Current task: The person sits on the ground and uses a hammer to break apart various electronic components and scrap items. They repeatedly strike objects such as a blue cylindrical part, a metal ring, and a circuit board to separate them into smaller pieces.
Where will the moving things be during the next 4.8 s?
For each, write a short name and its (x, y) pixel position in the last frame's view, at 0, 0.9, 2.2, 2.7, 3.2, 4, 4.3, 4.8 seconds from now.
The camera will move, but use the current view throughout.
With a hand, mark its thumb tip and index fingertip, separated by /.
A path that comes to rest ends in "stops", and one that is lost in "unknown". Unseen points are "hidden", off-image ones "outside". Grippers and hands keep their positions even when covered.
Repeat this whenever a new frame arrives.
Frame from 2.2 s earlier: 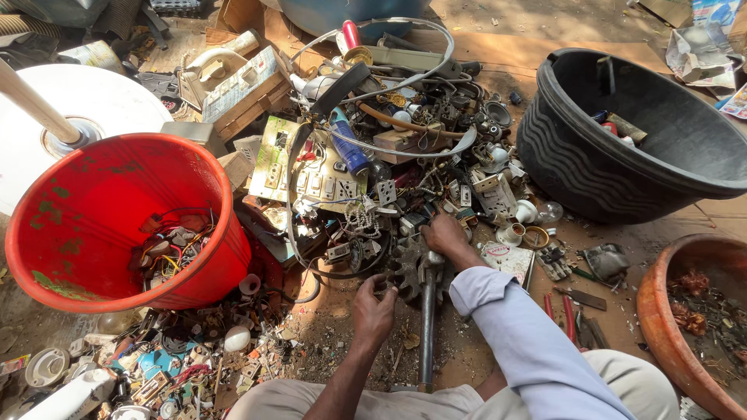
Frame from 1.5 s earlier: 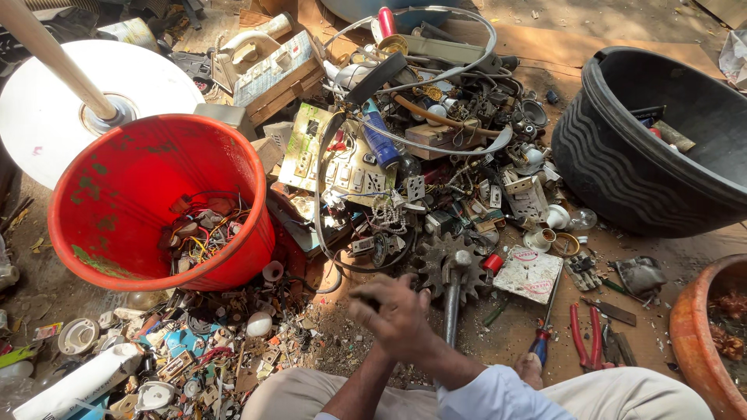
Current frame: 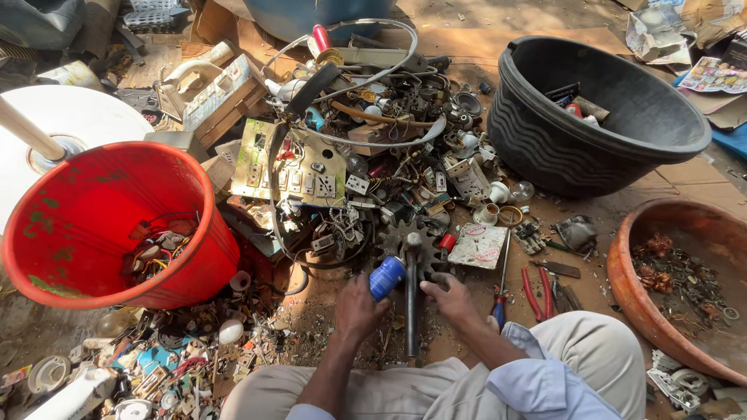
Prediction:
steel hammer: (412, 286) (526, 297) (602, 315) (489, 231) (422, 274) (414, 278) (454, 245) (426, 260)
left hand: (388, 304)/(365, 277) (380, 295)/(361, 280) (375, 296)/(360, 281) (372, 293)/(359, 279) (375, 294)/(358, 282) (368, 292)/(356, 282) (367, 290)/(357, 279) (363, 287)/(357, 281)
right hand: (422, 285)/(429, 277) (486, 304)/(469, 274) (568, 336)/(536, 280) (471, 266)/(463, 277) (422, 290)/(433, 312) (419, 289)/(430, 295) (449, 273)/(451, 278) (430, 279)/(447, 285)

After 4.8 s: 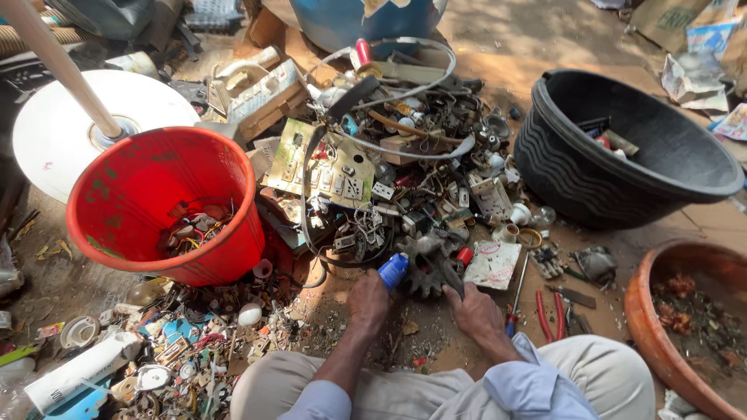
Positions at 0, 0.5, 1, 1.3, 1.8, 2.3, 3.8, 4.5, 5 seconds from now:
steel hammer: (444, 268) (489, 290) (455, 265) (437, 299) (443, 295) (443, 295) (443, 295) (444, 291) (431, 298)
blue spray can: (393, 271) (396, 271) (383, 268) (367, 256) (415, 281) (676, 70) (601, 134) stops
small dark pink spray can: hidden hidden hidden hidden hidden hidden (396, 181) (412, 278) (415, 282)
left hand: (378, 290)/(373, 283) (379, 294)/(372, 281) (384, 295)/(365, 278) (391, 282)/(374, 268) (425, 319)/(412, 284) (392, 273)/(373, 253) (400, 297)/(385, 288) (401, 283)/(393, 281) (423, 296)/(405, 280)
right hand: (446, 287)/(462, 294) (462, 293)/(465, 281) (454, 283)/(453, 299) (420, 311)/(430, 318) (410, 300)/(414, 289) (434, 224)/(441, 217) (399, 184)/(397, 181) (433, 299)/(445, 268) (419, 314)/(421, 305)

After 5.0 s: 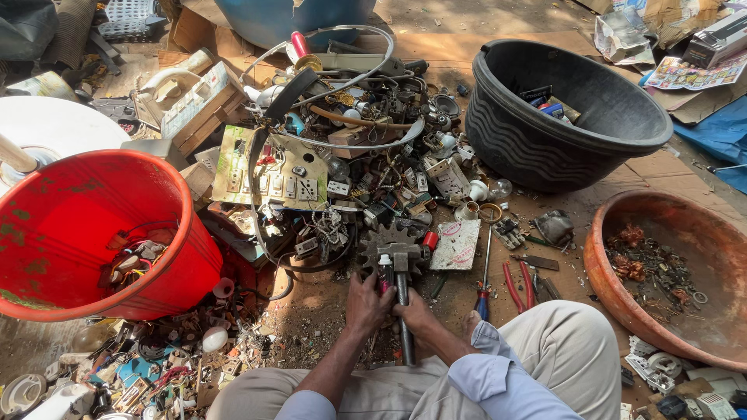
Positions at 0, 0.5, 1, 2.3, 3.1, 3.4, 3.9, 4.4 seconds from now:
steel hammer: (403, 289) (414, 256) (423, 244) (427, 239) (419, 261) (398, 291) (393, 311) (393, 311)
small dark pink spray can: (384, 275) (368, 268) (368, 266) (367, 265) (351, 261) (351, 267) (422, 255) (539, 95)
left hand: (395, 288)/(376, 274) (372, 274)/(360, 275) (373, 275)/(360, 276) (360, 277)/(351, 263) (356, 263)/(347, 257) (361, 268)/(347, 255) (403, 291)/(381, 260) (360, 271)/(345, 257)
right hand: (393, 306)/(394, 297) (407, 277)/(410, 287) (417, 268)/(417, 278) (422, 272)/(423, 280) (419, 274)/(413, 285) (385, 298)/(392, 310) (419, 250)/(429, 262) (417, 240)/(420, 229)

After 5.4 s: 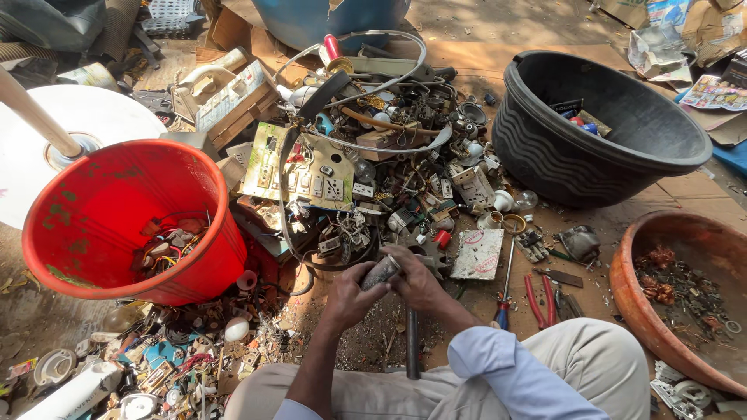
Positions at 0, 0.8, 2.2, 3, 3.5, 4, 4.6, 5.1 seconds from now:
steel hammer: (412, 327) (414, 300) (497, 300) (436, 264) (435, 269) (463, 253) (455, 265) (422, 294)
dark grey metal can: (379, 274) (373, 262) (395, 267) (397, 264) (394, 267) (398, 268) (388, 260) (397, 263)
left hand: (385, 286)/(375, 266) (368, 260)/(369, 268) (388, 263)/(385, 266) (401, 279)/(383, 264) (399, 279)/(379, 269) (394, 269)/(386, 273) (384, 264)/(390, 261) (397, 274)/(395, 256)
right hand: (389, 276)/(387, 254) (431, 274)/(438, 271) (455, 297)/(448, 280) (435, 279)/(449, 290) (433, 288)/(440, 282) (454, 280)/(453, 275) (447, 286)/(447, 290) (416, 304)/(438, 282)

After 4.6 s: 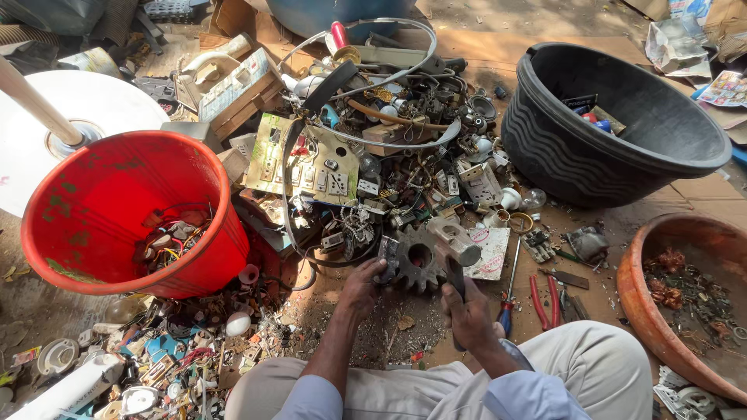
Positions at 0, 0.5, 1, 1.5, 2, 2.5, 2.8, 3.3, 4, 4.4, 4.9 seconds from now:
steel hammer: (454, 266) (419, 293) (425, 300) (425, 300) (425, 300) (425, 300) (425, 300) (425, 300) (432, 294) (566, 321) (525, 255)
dark grey metal can: (386, 259) (395, 262) (547, 152) hidden hidden hidden hidden hidden hidden hidden hidden
brass ring: (519, 222) (519, 222) (519, 222) (519, 222) (522, 222) (524, 222) (530, 210) (437, 228) (398, 275) stops
left hand: (382, 263)/(388, 260) (395, 274)/(393, 255) (396, 271)/(391, 260) (383, 272)/(384, 272) (389, 275)/(375, 262) (389, 272)/(376, 261) (389, 268)/(379, 259) (391, 267)/(395, 266) (388, 278)/(388, 276) stops
right hand: (446, 287)/(445, 290) (413, 303)/(436, 282) (563, 159)/(552, 154) (492, 215)/(497, 208) (525, 206)/(534, 205) (522, 232)/(522, 233) (527, 219)/(529, 220) (444, 249)/(440, 247) (429, 291)/(420, 299) (485, 308)/(480, 296) (483, 290)/(473, 289)

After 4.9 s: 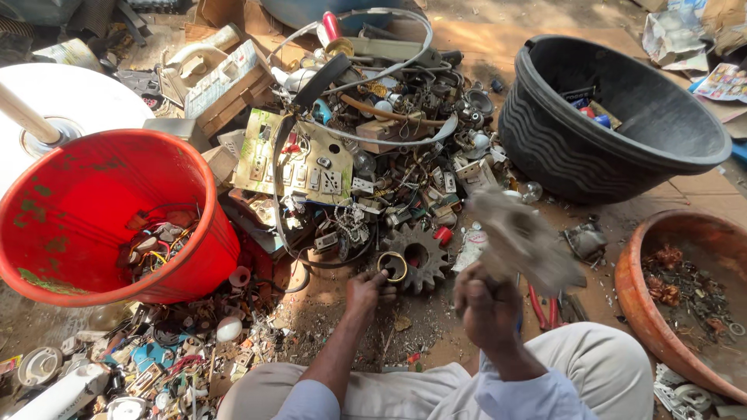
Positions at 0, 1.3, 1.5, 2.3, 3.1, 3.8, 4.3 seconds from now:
steel hammer: (519, 251) (448, 256) (459, 265) (426, 267) (426, 268) (517, 290) (484, 241)
brass ring: (392, 267) (394, 262) (392, 264) (387, 258) (389, 259) (393, 257) (382, 256)
left hand: (385, 271)/(384, 272) (384, 264)/(367, 259) (383, 266)/(376, 263) (385, 269)/(379, 269) (378, 255)/(373, 254) (388, 267)/(390, 268) (388, 273)/(389, 273)
right hand: (477, 287)/(467, 286) (443, 287)/(447, 296) (453, 297)/(453, 308) (418, 287)/(427, 295) (424, 287)/(437, 300) (473, 291)/(460, 276) (462, 282)/(460, 286)

